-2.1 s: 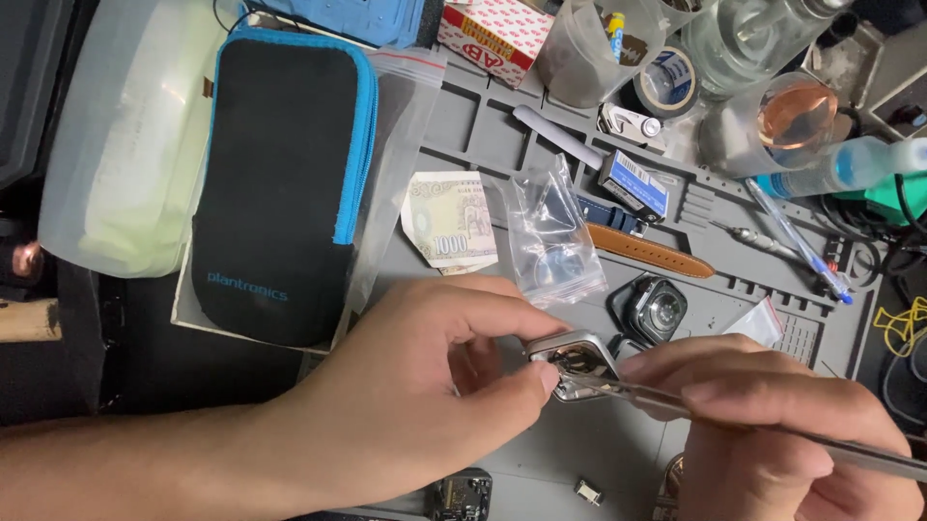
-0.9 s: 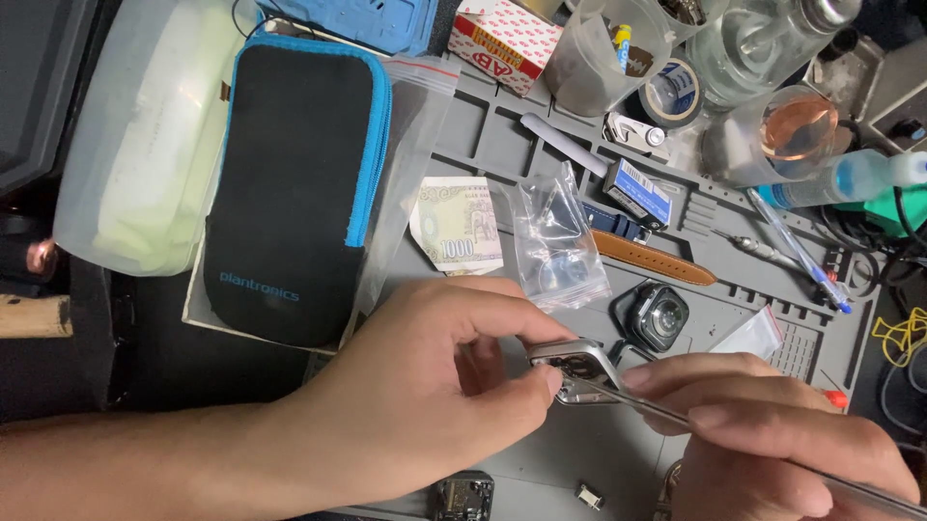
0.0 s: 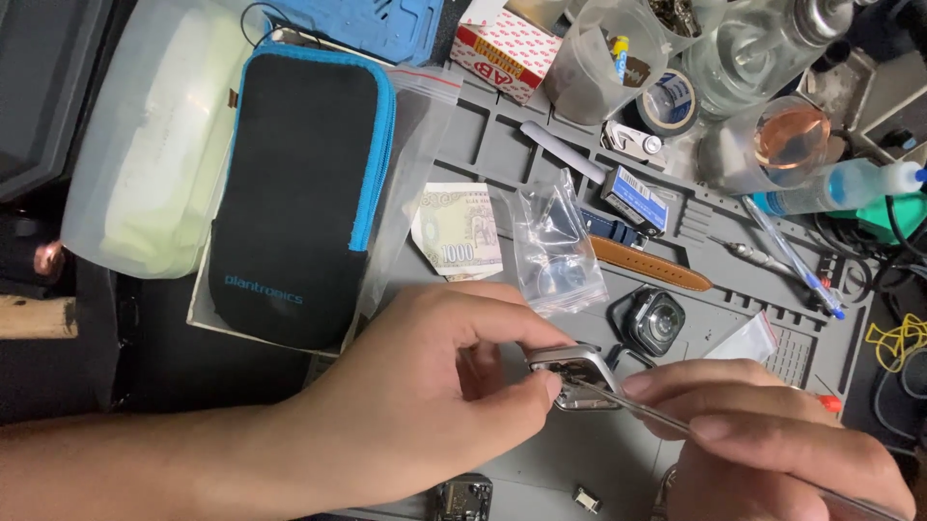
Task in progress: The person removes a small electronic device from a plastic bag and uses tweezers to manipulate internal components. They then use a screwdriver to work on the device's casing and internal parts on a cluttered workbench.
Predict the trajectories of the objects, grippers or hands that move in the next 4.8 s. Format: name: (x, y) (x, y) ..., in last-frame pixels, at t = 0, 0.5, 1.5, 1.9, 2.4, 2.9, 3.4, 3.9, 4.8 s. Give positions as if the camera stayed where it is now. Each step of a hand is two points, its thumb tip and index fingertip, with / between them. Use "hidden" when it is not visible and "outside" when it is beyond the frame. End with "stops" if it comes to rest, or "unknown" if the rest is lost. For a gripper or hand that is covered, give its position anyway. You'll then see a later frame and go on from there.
silver smartwatch casing: (575, 378) (574, 380) (583, 379) (587, 385) (589, 387) (591, 388) (590, 389) (589, 386) (595, 401)
metal tweezers: (742, 454) (720, 451) (749, 428) (758, 411) (752, 418) (753, 417) (750, 418) (759, 425) (720, 451)
left hand: (560, 381)/(578, 374) (560, 384)/(581, 387) (565, 380)/(568, 388) (569, 379)/(566, 413) (571, 390)/(581, 396) (564, 386)/(578, 417) stops
right hand: (770, 471)/(704, 428) (734, 481)/(701, 435) (824, 477)/(727, 409) (839, 435)/(743, 388) (811, 433)/(722, 397) (806, 425)/(717, 395) (822, 434)/(727, 397) (869, 458)/(754, 409) (776, 467)/(738, 450)

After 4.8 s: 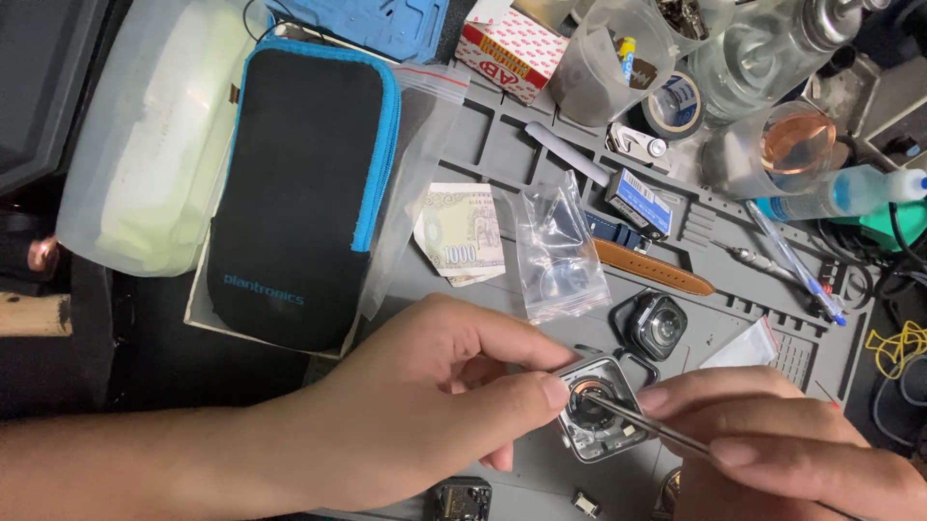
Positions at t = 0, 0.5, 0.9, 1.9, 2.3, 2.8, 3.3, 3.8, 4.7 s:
silver smartwatch casing: (598, 408) (581, 344) (580, 356) (587, 396) (588, 398) (588, 407) (583, 414) (566, 409) (573, 410)
metal tweezers: (724, 460) (784, 402) (719, 338) (768, 465) (731, 466) (737, 452) (736, 445) (726, 459) (717, 471)
left hand: (569, 386)/(581, 424) (547, 328)/(554, 377) (543, 342)/(577, 371) (564, 389)/(575, 428) (570, 380)/(553, 434) (562, 384)/(583, 406) (573, 406)/(576, 444) (561, 417)/(564, 415) (550, 424)/(568, 411)
right hand: (782, 479)/(742, 460) (894, 424)/(828, 403) (620, 349)/(608, 363) (832, 512)/(800, 471) (803, 475)/(748, 469) (803, 486)/(733, 450) (836, 490)/(741, 444) (802, 474)/(726, 459) (747, 519)/(728, 458)

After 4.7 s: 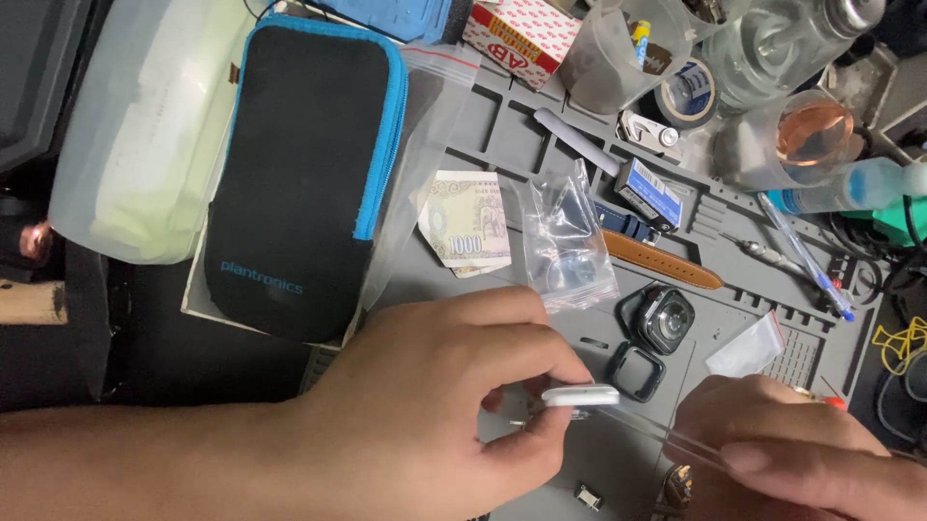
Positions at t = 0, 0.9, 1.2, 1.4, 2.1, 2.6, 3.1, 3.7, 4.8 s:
metal tweezers: (724, 463) (720, 463) (716, 460) (720, 460) (721, 457) (749, 459) stops
left hand: (557, 413)/(576, 401) (559, 416)/(575, 398) (561, 418)/(574, 400) (568, 413)/(566, 410) (569, 411)/(562, 408) (574, 394)/(568, 416) (577, 381)/(556, 431) (578, 378)/(559, 429) (578, 403)/(604, 375)
right hand: (754, 511)/(736, 450) outside/(725, 456) outside/(725, 452) (752, 482)/(698, 439) (752, 498)/(720, 439) (791, 508)/(768, 466) (799, 466)/(728, 444) (761, 503)/(755, 452) (799, 476)/(742, 487)

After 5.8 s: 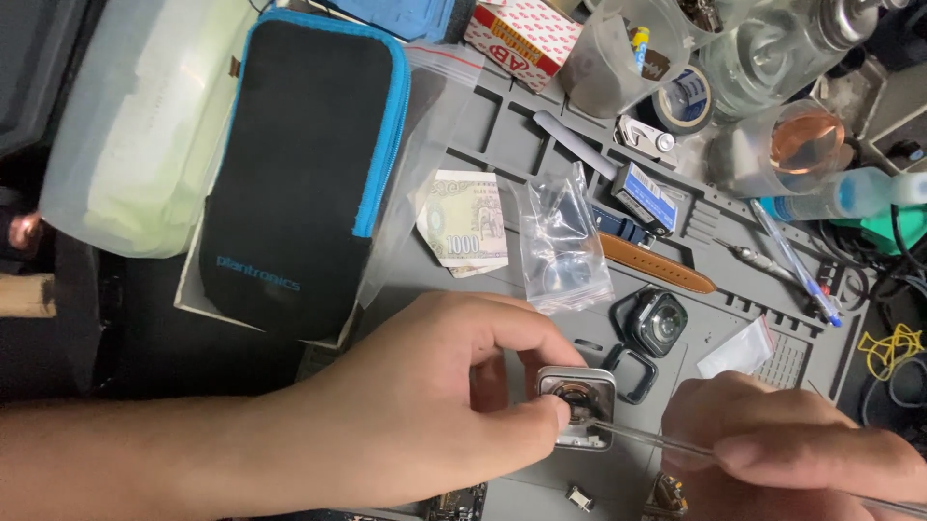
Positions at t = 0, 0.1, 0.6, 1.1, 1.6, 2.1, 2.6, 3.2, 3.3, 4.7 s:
metal tweezers: (739, 463) (741, 463) (748, 457) (742, 453) (739, 451) (729, 450) (733, 448) (727, 450) (726, 449) (763, 443)
left hand: (567, 410)/(576, 397) (568, 407)/(577, 393) (566, 404)/(579, 387) (571, 412)/(572, 408) (571, 412)/(576, 389) (564, 411)/(564, 413) (563, 408)/(564, 410) (561, 411)/(567, 397) (562, 411)/(569, 396) (561, 355)/(556, 414)
right hand: (787, 473)/(747, 451) (778, 477)/(748, 461) (805, 477)/(722, 457) (795, 484)/(722, 427) (778, 476)/(721, 423) (788, 483)/(717, 425) (806, 479)/(737, 444) (794, 468)/(731, 440) (800, 479)/(736, 441) (825, 489)/(755, 460)

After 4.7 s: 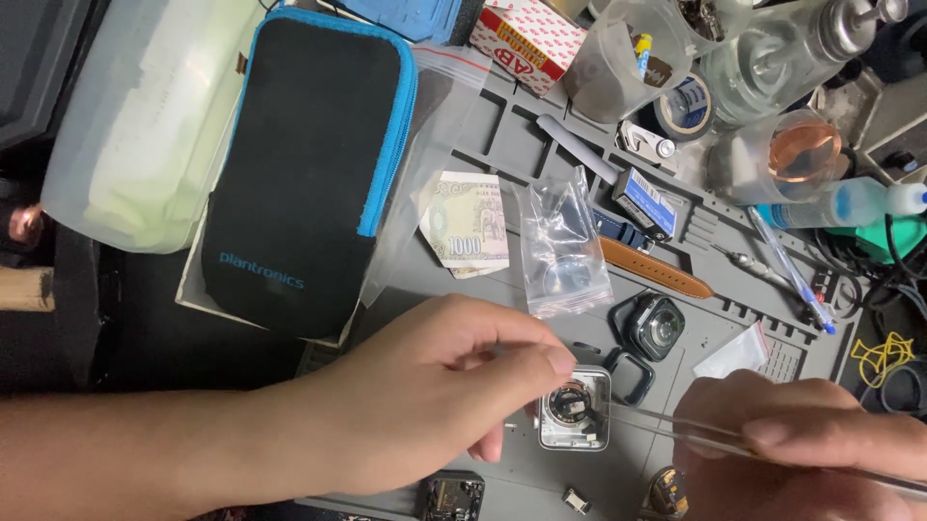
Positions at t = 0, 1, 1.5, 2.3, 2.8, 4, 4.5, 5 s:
silver smartwatch casing: (574, 408) (565, 399) (523, 365) (475, 326) stops
metal tweezers: (760, 447) (781, 450) (879, 473) (793, 495) hidden (662, 501) stops
gray precision screwdriver: hidden hidden hidden (761, 492) hidden outside (635, 434) (617, 436)
left hand: (563, 358)/(556, 416) (569, 361)/(529, 404) (496, 341)/(475, 332) (550, 456)/(605, 446) outside/(468, 517) (429, 483)/(417, 485) outside/(428, 474) outside/(433, 469)
right hand: (822, 493)/(752, 464) (854, 489)/(796, 445) outside/(811, 433) outside/(809, 498) (752, 491)/(771, 491) outside/(602, 509) (643, 454)/(648, 419) (589, 424)/(602, 394)

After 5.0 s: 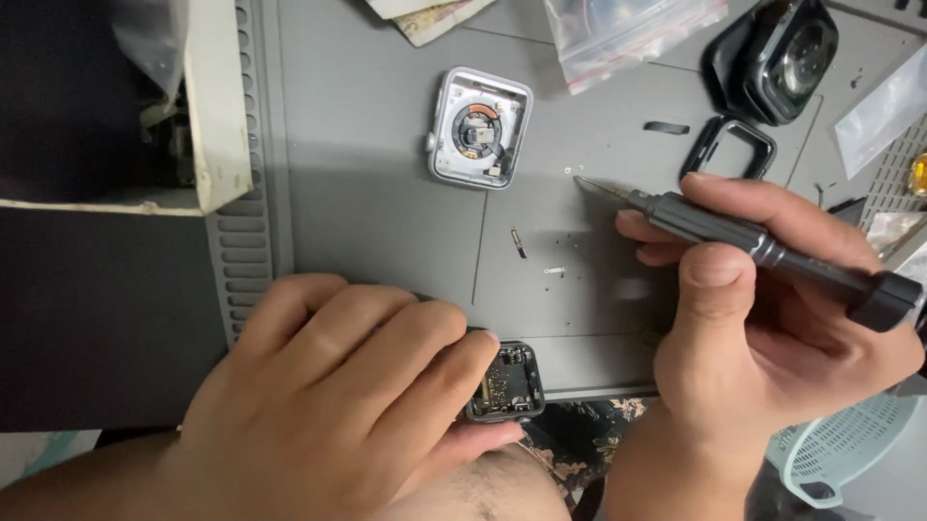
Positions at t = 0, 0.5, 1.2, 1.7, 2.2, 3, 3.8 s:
gray precision screwdriver: (753, 246) (770, 270) (706, 410) (695, 391) (699, 381) (696, 379) (686, 401)
dark smartwatch body with circuit board: (504, 382) (502, 383) (467, 391) (474, 382) (470, 383) (465, 387) (478, 384)
left hand: (535, 413)/(460, 350) (532, 418)/(435, 369) (422, 352)/(409, 386) (416, 338)/(417, 373) (419, 337)/(414, 371) (429, 349)/(428, 359) (508, 365)/(415, 368)
right hand: (710, 237)/(705, 189) (774, 289)/(758, 222) (710, 402)/(707, 368) (686, 375)/(698, 349) (701, 368)/(706, 337) (714, 392)/(716, 342) (697, 424)/(716, 366)

